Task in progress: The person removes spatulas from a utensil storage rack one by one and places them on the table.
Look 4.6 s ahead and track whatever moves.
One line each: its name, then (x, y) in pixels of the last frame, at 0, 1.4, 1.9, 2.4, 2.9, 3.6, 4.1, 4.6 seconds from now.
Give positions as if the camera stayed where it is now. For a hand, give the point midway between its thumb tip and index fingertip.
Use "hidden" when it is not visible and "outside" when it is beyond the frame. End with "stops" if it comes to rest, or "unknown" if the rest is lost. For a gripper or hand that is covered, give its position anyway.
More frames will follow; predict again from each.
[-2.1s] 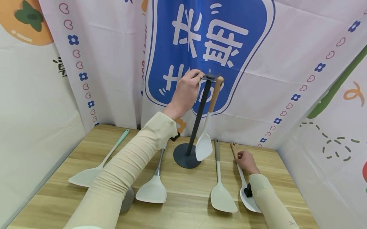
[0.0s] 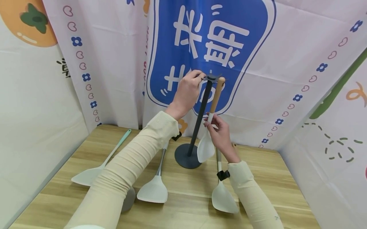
white spatula with wooden handle: (210, 121) (220, 123) (224, 126) (228, 129) (236, 131) (249, 133) (256, 138) (267, 145)
right hand: (202, 117) (211, 121) (214, 124) (218, 126) (226, 126) (239, 127) (247, 132) (257, 139)

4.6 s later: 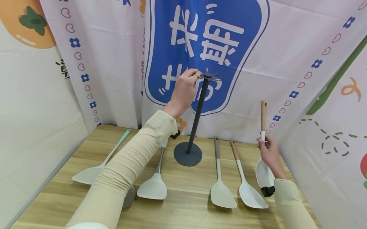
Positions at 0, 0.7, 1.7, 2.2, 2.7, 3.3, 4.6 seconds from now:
white spatula with wooden handle: (263, 141) (272, 149) (270, 158) (268, 161) (266, 163) (265, 165) (264, 168)
right hand: (254, 136) (262, 144) (261, 154) (259, 157) (258, 158) (258, 159) (256, 163)

